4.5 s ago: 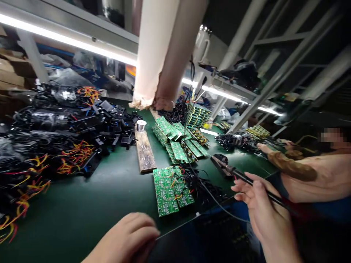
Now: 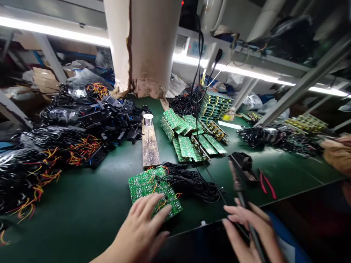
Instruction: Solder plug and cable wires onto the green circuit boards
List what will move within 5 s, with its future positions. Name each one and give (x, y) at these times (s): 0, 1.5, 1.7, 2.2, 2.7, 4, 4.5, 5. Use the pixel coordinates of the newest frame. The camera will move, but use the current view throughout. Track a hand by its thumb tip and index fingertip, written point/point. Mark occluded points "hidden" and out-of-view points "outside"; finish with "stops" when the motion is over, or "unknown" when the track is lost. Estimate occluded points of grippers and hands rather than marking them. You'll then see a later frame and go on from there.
black soldering iron: (243, 203) (176, 197) (175, 197) (174, 201) (174, 197) (141, 199) (177, 182) (208, 167)
black plug housing with blue wires: hidden hidden (104, 147) (99, 183) (94, 196) (111, 208) (106, 195) (115, 190)
left hand: (163, 225)/(172, 208) (108, 151)/(105, 145) (107, 152)/(104, 147) (94, 182)/(96, 172) (88, 200)/(95, 185) (96, 223)/(107, 215) (107, 203)/(113, 184) (119, 197)/(119, 202)
right hand: (230, 220)/(233, 210) (162, 220)/(169, 202) (160, 218)/(168, 201) (158, 216)/(167, 200) (158, 216)/(166, 198) (130, 199)/(129, 190) unknown

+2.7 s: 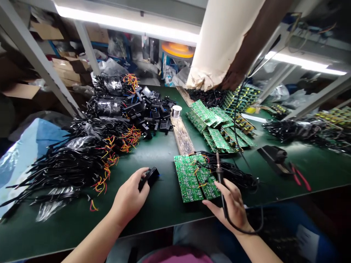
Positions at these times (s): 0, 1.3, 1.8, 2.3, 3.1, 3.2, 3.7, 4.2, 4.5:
black soldering iron: (222, 183) (205, 182) (236, 169) (265, 157) (215, 152) (215, 152) (218, 152) (215, 157) (213, 157)
black plug housing with blue wires: (149, 178) (179, 187) (162, 177) (165, 174) (168, 161) (168, 161) (168, 158) (168, 155) (169, 154)
left hand: (146, 181)/(147, 169) (171, 198)/(179, 193) (163, 184)/(167, 169) (170, 180)/(169, 184) (173, 164)/(172, 171) (173, 164)/(171, 171) (170, 162)/(169, 167) (175, 159)/(173, 164) (175, 160)/(173, 164)
right hand: (206, 197)/(215, 183) (193, 182)/(193, 174) unknown

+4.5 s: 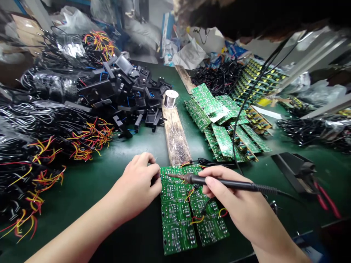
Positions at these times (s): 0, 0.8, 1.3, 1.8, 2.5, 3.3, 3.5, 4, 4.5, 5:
black soldering iron: (218, 183) (212, 176) (215, 171) (222, 169) (225, 172) (214, 184) (213, 185) (212, 185) (227, 173) (224, 172)
left hand: (159, 176)/(155, 183) (158, 177)/(157, 182) (158, 177)/(158, 181) (159, 176)/(158, 182) (159, 178)/(159, 180) (158, 167)/(156, 173) stops
right hand: (207, 176)/(200, 177) (200, 169)/(195, 174) (209, 165)/(203, 167) (209, 165)/(204, 161) (215, 167)/(207, 162) (205, 178)/(198, 177) (204, 178)/(196, 177) (201, 179)/(194, 179) (218, 168)/(211, 164) (210, 166)/(204, 164)

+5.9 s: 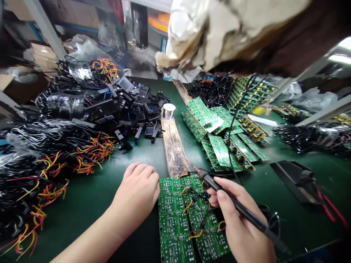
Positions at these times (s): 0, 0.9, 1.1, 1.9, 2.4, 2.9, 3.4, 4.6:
black soldering iron: (224, 194) (231, 220) (233, 224) (230, 225) (229, 220) (228, 221) (257, 215) (216, 216)
black plug housing with blue wires: hidden (116, 143) (119, 171) (131, 239) (135, 211) (142, 204) (143, 207) (152, 199)
left hand: (157, 179)/(155, 185) (119, 144)/(114, 140) (105, 172)/(98, 170) (119, 243)/(129, 236) (125, 217)/(129, 214) (151, 216)/(152, 214) (153, 224)/(151, 225) (150, 206)/(157, 208)

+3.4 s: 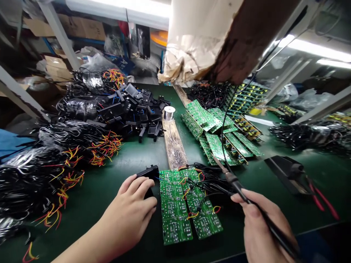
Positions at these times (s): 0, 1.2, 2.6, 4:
black soldering iron: (242, 194) (208, 194) (217, 170) (214, 176)
black plug housing with blue wires: (148, 193) (155, 187) (155, 188) (153, 182)
left hand: (157, 206)/(155, 208) (154, 193)/(159, 194) (154, 193)/(160, 194) (156, 191)/(158, 192)
right hand: (250, 206)/(241, 194) (204, 187)/(199, 193) (212, 167)/(207, 165) (210, 174)/(204, 169)

